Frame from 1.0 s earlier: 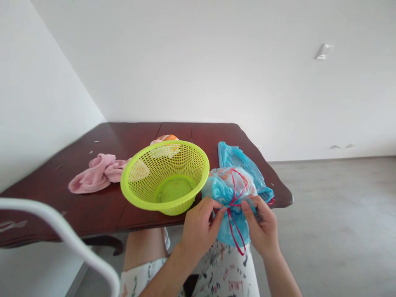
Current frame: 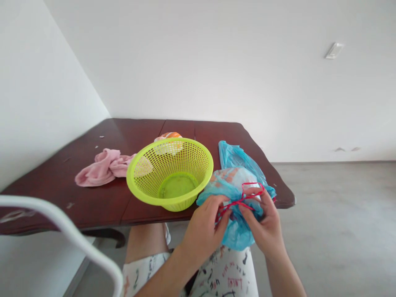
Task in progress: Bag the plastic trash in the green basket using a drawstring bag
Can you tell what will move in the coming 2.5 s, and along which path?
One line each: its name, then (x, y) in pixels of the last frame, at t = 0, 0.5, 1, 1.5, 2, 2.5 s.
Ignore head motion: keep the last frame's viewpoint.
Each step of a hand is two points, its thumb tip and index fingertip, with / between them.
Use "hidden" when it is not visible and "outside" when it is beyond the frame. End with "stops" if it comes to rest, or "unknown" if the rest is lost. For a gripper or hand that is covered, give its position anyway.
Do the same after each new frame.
blue plastic bag with red drawstring: (234, 206) (236, 207) (239, 206) (238, 212) (240, 226) (248, 227)
crumpled white and orange plastic trash: (233, 183) (233, 184) (234, 182) (230, 187) (238, 202) (229, 203)
left hand: (228, 210)/(230, 203) (225, 249)/(211, 240) (181, 251)/(196, 250) (228, 220)/(236, 211) (223, 186)/(229, 194) (238, 296)/(242, 280)
right hand: (239, 201)/(245, 194) (265, 186)/(260, 188) unknown

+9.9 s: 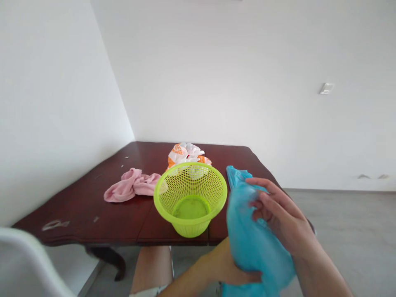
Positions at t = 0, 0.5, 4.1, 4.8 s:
blue plastic bag with red drawstring: (257, 239) (240, 231) (236, 178) (255, 201)
left hand: (271, 294)/(266, 240) (252, 268)/(259, 268) unknown
right hand: (257, 197)/(248, 183) (240, 233)/(238, 229) (236, 194)/(238, 184) (239, 206)/(239, 195)

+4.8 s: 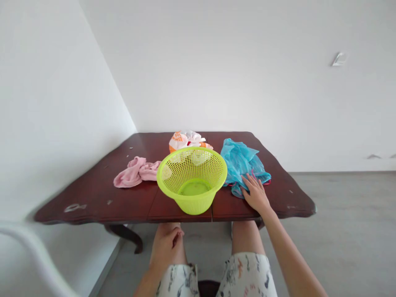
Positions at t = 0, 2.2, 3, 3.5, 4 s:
blue plastic bag with red drawstring: (263, 177) (334, 182) (225, 276) (218, 274) outside
left hand: (179, 234)/(182, 238) (181, 242)/(183, 248) (180, 281)/(193, 270) (142, 274)/(148, 266) outside
right hand: (241, 186)/(241, 177) (352, 200)/(358, 188) (231, 281)/(224, 265) (295, 282)/(281, 266) outside

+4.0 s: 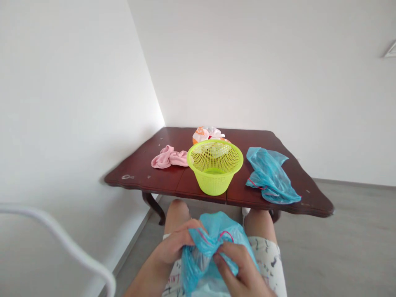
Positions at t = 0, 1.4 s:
blue plastic bag with red drawstring: (217, 252) (226, 244)
left hand: (192, 239)/(193, 246) (177, 253)/(187, 245)
right hand: (216, 257)/(210, 254) (241, 241)/(255, 229)

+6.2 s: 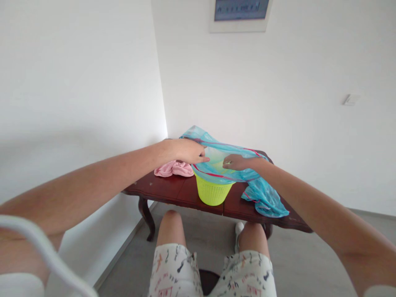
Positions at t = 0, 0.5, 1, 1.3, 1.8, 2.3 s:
blue plastic bag with red drawstring: (220, 158) (217, 164) (219, 167) (218, 167) (215, 172) (214, 171)
left hand: (208, 159)/(199, 163) (207, 161)/(203, 162) (207, 164)/(197, 166) (205, 162)/(204, 160) (196, 171)/(198, 164) (194, 177)/(194, 176)

